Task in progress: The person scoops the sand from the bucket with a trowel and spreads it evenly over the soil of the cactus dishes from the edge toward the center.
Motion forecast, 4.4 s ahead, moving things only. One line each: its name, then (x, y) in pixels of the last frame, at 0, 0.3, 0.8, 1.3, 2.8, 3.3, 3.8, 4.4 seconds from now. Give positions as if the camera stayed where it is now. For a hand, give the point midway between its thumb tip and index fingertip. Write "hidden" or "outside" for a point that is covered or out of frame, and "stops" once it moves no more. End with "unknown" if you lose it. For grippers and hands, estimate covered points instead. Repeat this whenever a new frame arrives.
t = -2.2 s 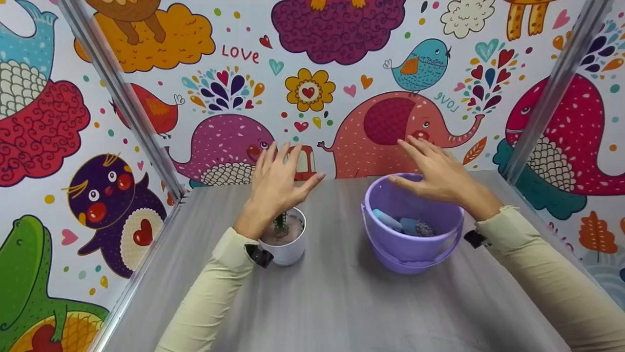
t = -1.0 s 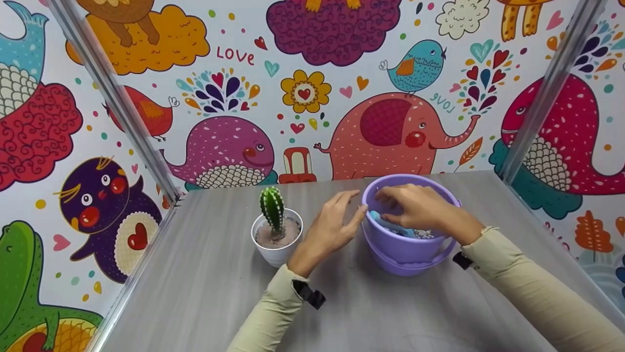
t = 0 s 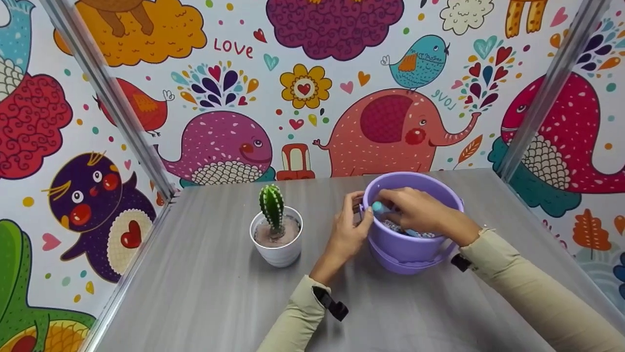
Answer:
light blue plastic trowel: (394, 220) (402, 214) (406, 207) (415, 215) (408, 222) (405, 221) (403, 219) (408, 208)
right hand: (378, 218) (386, 205) (404, 192) (419, 208) (418, 216) (412, 223) (413, 220) (420, 212)

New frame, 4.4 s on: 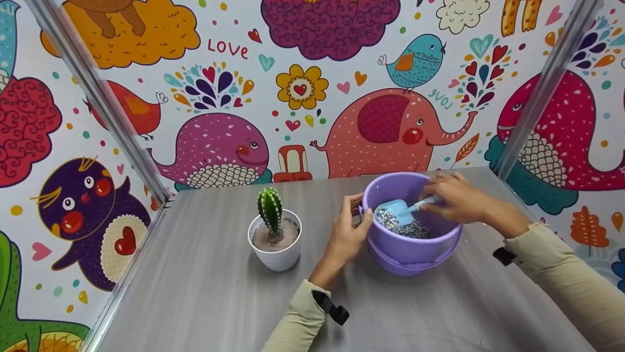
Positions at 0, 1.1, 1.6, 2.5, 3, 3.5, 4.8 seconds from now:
light blue plastic trowel: (408, 209) (405, 198) (390, 195) (346, 202) (335, 208) (326, 212) (315, 213)
left hand: (369, 208) (365, 204) (344, 194) (267, 194) (252, 206) (260, 228) (267, 233)
right hand: (420, 213) (419, 201) (406, 200) (365, 204) (350, 210) (339, 213) (329, 211)

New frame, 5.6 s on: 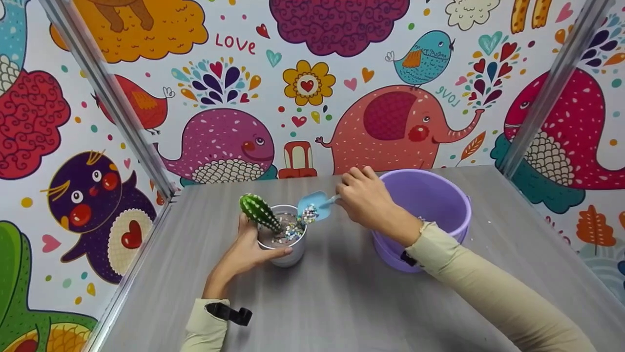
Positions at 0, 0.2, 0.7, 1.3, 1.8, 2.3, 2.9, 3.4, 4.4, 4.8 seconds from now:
light blue plastic trowel: (322, 205) (323, 204) (317, 205) (309, 206) (305, 205) (310, 201) (314, 197) (341, 182) (416, 195) (414, 200)
left hand: (272, 229) (270, 229) (275, 231) (274, 229) (277, 230) (274, 229) (270, 226) (247, 201) (339, 201) (367, 203)
right hand: (339, 201) (339, 201) (331, 204) (323, 206) (319, 203) (323, 200) (328, 195) (358, 187) (431, 198) (425, 198)

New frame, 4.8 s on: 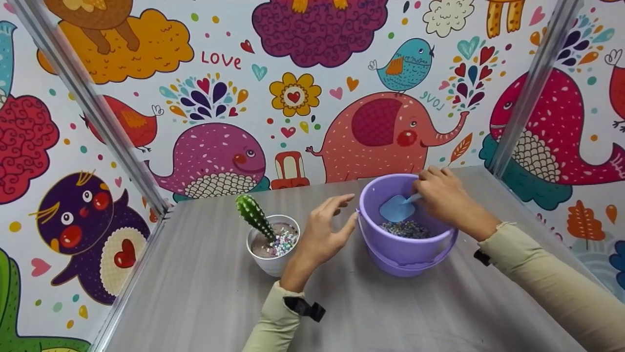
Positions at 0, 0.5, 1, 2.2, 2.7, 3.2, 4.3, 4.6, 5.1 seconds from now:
light blue plastic trowel: (404, 204) (404, 214) (404, 225) (404, 218) (409, 210) (408, 207) (376, 206) (361, 208) (344, 212)
left hand: (356, 210) (368, 212) (368, 213) (367, 212) (367, 212) (367, 212) (312, 209) (274, 208) (236, 207)
right hand: (415, 201) (415, 209) (419, 221) (416, 220) (423, 214) (423, 212) (393, 210) (377, 212) (360, 215)

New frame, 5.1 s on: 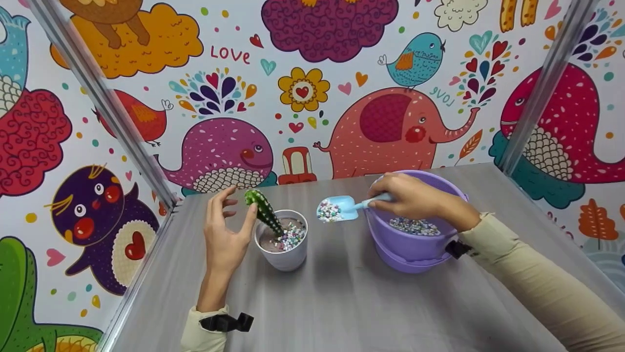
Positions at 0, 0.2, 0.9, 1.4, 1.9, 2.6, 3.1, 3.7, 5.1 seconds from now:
light blue plastic trowel: (353, 207) (347, 206) (331, 211) (324, 215) (324, 211) (319, 209) (318, 207) (316, 208) (310, 205)
left hand: (245, 201) (246, 208) (268, 232) (273, 239) (271, 240) (274, 237) stops
right hand: (368, 211) (362, 212) (346, 214) (338, 218) (337, 213) (334, 211) (334, 207) (331, 208) (325, 207)

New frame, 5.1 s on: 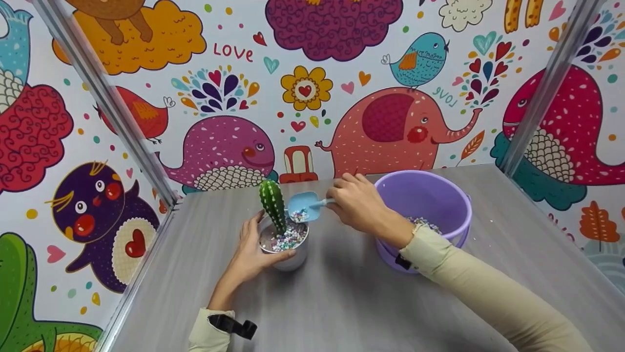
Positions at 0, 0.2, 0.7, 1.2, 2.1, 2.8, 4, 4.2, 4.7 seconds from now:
light blue plastic trowel: (312, 204) (313, 204) (309, 202) (309, 200) (320, 194) (377, 184) (417, 208) (415, 214) (410, 225)
left hand: (276, 234) (277, 234) (281, 233) (275, 233) (267, 220) (294, 216) (375, 212) stops
right hand: (327, 207) (327, 205) (324, 203) (323, 202) (335, 199) (391, 192) (430, 203) (428, 209) (429, 223)

